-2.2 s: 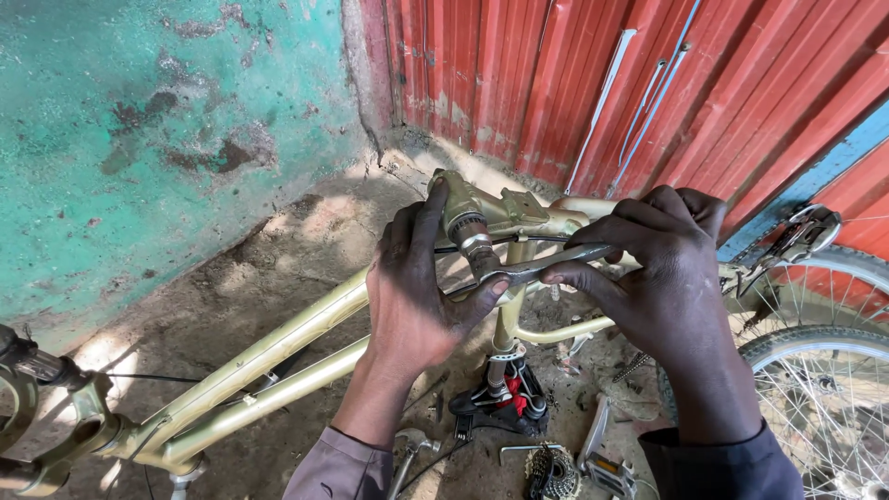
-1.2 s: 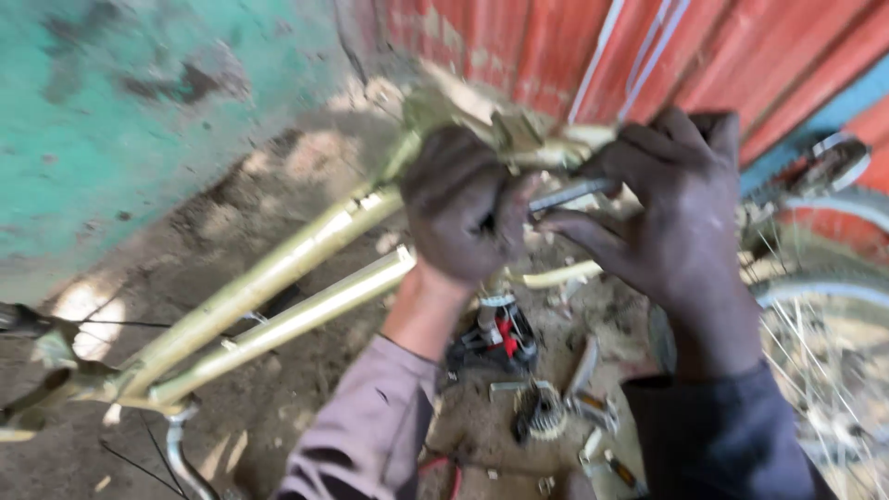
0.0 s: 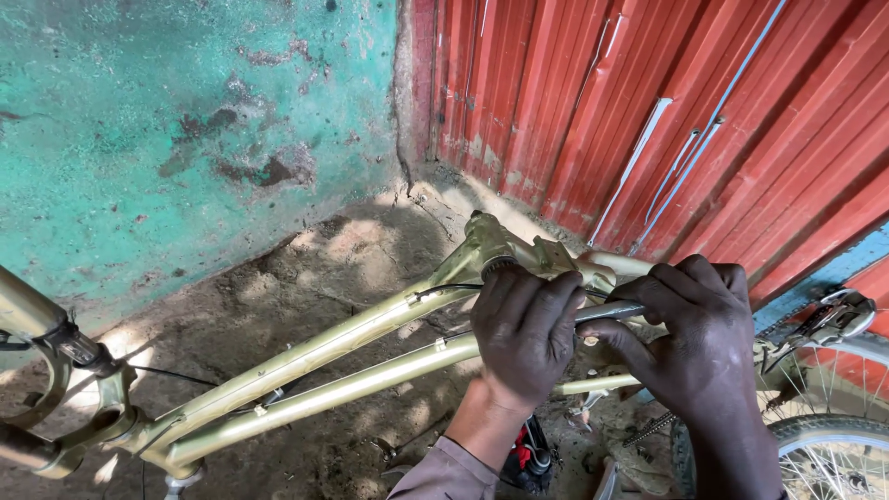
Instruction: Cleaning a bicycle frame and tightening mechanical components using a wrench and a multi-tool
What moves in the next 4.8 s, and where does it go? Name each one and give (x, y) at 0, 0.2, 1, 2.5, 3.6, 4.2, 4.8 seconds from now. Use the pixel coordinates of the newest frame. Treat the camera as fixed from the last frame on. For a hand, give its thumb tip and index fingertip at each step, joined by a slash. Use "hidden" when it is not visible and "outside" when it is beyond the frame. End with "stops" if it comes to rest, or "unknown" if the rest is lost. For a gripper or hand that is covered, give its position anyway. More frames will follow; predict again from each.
silver wrench: (600, 311) (607, 319) (613, 324) (619, 317) (620, 334) (613, 332) (600, 334)
left hand: (584, 287)/(577, 278) (605, 301)/(576, 289) (620, 312)/(578, 297) (590, 313)/(568, 319) (612, 321)/(560, 344) (584, 305)/(566, 326) (569, 289)/(557, 321)
right hand: (586, 337)/(629, 310) (576, 336)/(631, 306) (577, 339)/(630, 313) (597, 331)/(661, 313) (593, 349)/(628, 332) (593, 348)/(631, 326) (566, 333)/(626, 328)

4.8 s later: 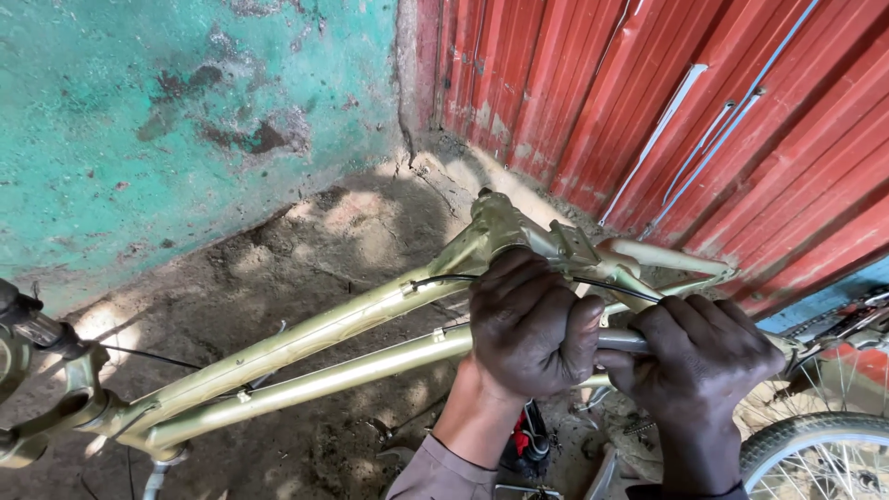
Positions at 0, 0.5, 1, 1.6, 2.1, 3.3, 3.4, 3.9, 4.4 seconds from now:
silver wrench: (620, 339) (600, 349) (583, 357) (543, 351) (515, 398) outside hidden hidden hidden
splined bottom bracket tool: (515, 278) (512, 296) (519, 291) (515, 280) (484, 342) (432, 442) (437, 429) (428, 418) (421, 407)
small metal socket bit: hidden hidden hidden outside outside outside outside outside (469, 489)
left hand: (592, 290)/(573, 324) (648, 370)/(609, 381) (480, 268)/(472, 244) (540, 337)/(489, 227) (485, 415)/(492, 380) (461, 444)/(457, 484) (462, 431)/(459, 448) (449, 413)/(449, 429) (448, 416)/(446, 429)
right hand: (579, 332)/(645, 329) (564, 363)/(577, 362) (578, 367)/(615, 383) (529, 361)/(538, 366) (508, 401)/(521, 400) outside outside outside (487, 459)/(481, 438)

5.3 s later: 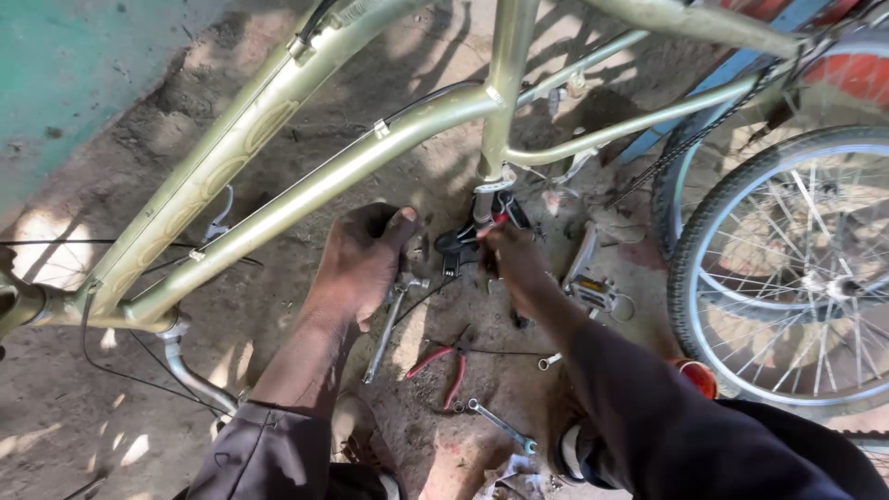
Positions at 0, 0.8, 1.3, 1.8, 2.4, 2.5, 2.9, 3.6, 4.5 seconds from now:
silver wrench: hidden hidden (390, 308) (396, 281) (425, 280) (426, 281) (415, 284) (404, 285) hidden
folding bicycle multi-tool: hidden (451, 285) (474, 237) (426, 207) (424, 200) (429, 202) (416, 232) (413, 238) (425, 217)
left hand: (402, 233)/(414, 232) (338, 211)/(343, 204) (435, 237)/(445, 243) (396, 213)/(415, 195) (408, 215)/(426, 193) (411, 218)/(426, 191) (373, 207)/(407, 225) (370, 201)/(393, 217) (366, 201)/(418, 188)
right hand: (490, 237)/(482, 244) (465, 279)/(448, 294) (507, 236)/(455, 268) (478, 229)/(486, 212) (425, 255)/(465, 179) (428, 256)/(454, 205) (448, 232)/(432, 219) (446, 228)/(425, 239) (436, 268)/(453, 205)

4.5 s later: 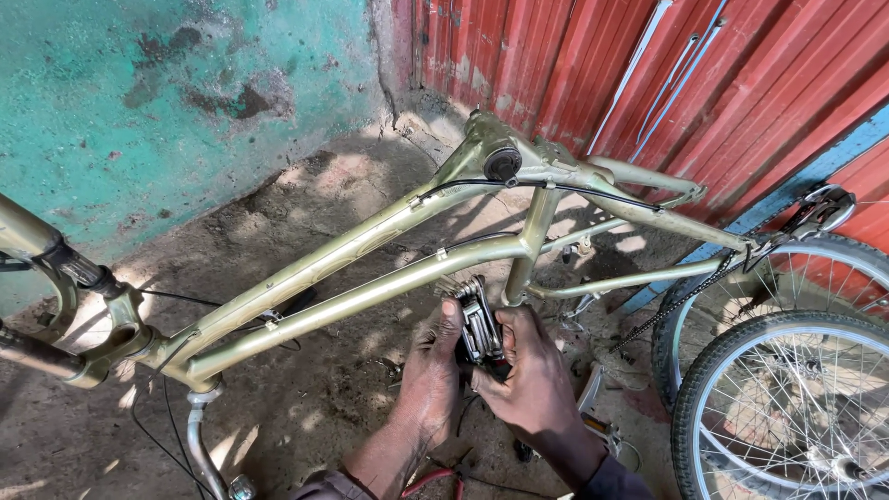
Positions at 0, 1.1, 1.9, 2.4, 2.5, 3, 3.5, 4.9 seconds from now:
silver wrench: hidden (447, 363) (456, 377) (460, 382) (459, 381) (452, 378) (437, 375) (439, 388)
folding bicycle multi-tool: (478, 326) (474, 316) (476, 320) (477, 328) (478, 331) (473, 332) (464, 339) (465, 336)
left hand: (444, 308)/(475, 303) (438, 300)/(453, 306) (470, 321)/(456, 307) (468, 324)/(460, 319) (472, 327)/(462, 322) (468, 323)/(447, 309) (445, 314)/(443, 308) (437, 296)/(459, 323)
right hand: (478, 371)/(499, 320) (488, 347)/(492, 295) (484, 352)/(495, 299) (489, 354)/(488, 326) (492, 354)/(491, 335) (494, 359)/(502, 347) (495, 388)/(524, 387) (528, 336)/(524, 322)

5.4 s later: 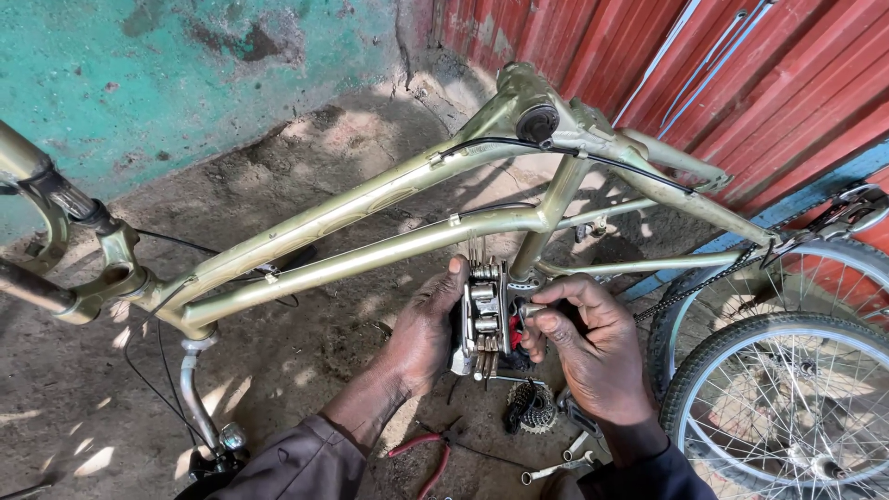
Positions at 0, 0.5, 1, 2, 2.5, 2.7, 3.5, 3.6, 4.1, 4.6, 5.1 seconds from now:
silver wrench: (460, 360) (455, 357) (453, 361) hidden hidden hidden hidden hidden hidden hidden (474, 377)
folding bicycle multi-tool: (485, 308) (482, 306) (485, 311) (491, 318) (502, 318) (505, 318) (513, 304) (512, 303) (522, 310) stops
small metal socket bit: (532, 310) (527, 306) (522, 298) (489, 319) hidden hidden hidden hidden hidden hidden hidden
left hand: (452, 260)/(496, 292) (451, 262)/(479, 276) (463, 266)/(477, 284) (477, 275)/(493, 283) (486, 283)/(507, 281) (488, 286)/(491, 291) (514, 310)/(511, 321) (512, 308)/(509, 321) (512, 305)/(509, 321) (516, 311)/(498, 320) (510, 301)/(508, 305)
right hand: (539, 318)/(537, 302) (528, 323)/(526, 297) (521, 320)/(529, 288) (496, 333)/(512, 309) (498, 331)/(507, 313) (505, 330)/(509, 307) (541, 304)/(529, 292) (538, 307)/(528, 293) (523, 311)/(521, 304) (527, 324)/(515, 310) (536, 315)/(524, 290)

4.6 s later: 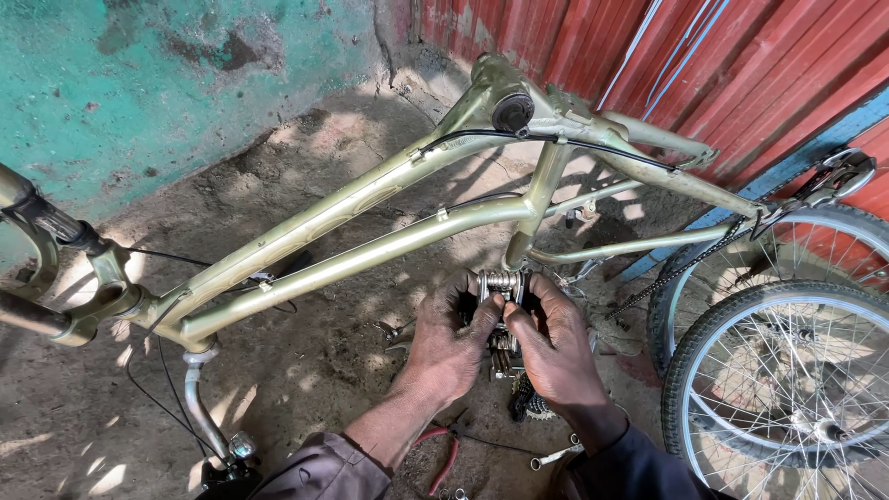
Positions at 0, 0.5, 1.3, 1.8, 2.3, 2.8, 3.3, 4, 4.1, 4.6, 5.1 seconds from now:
silver wrench: hidden (460, 372) hidden hidden (446, 354) (440, 350) (435, 350) (429, 349) (432, 351) (443, 352) hidden
folding bicycle multi-tool: (500, 303) (504, 305) (505, 306) (497, 313) (496, 326) (490, 330) (497, 323) (470, 301) (471, 302) (482, 300) (489, 296)
left hand: (498, 303)/(480, 313) (489, 294)/(490, 297) (493, 292)/(498, 308) (495, 307)/(487, 296) (483, 292)/(480, 290) (479, 289)/(480, 284) (489, 306)/(489, 278) (462, 282)/(445, 296) (462, 283)/(451, 296) (477, 286)/(474, 280) (485, 293)/(488, 266)
right hand: (509, 315)/(497, 302) (516, 305)/(505, 281) (505, 298)/(500, 284) (513, 300)/(497, 294) (502, 313)/(498, 289) (497, 318)/(492, 297) (513, 300)/(497, 292) (493, 359)/(488, 280) (484, 367)/(488, 281) (485, 353)/(485, 284) (485, 323)/(489, 300)

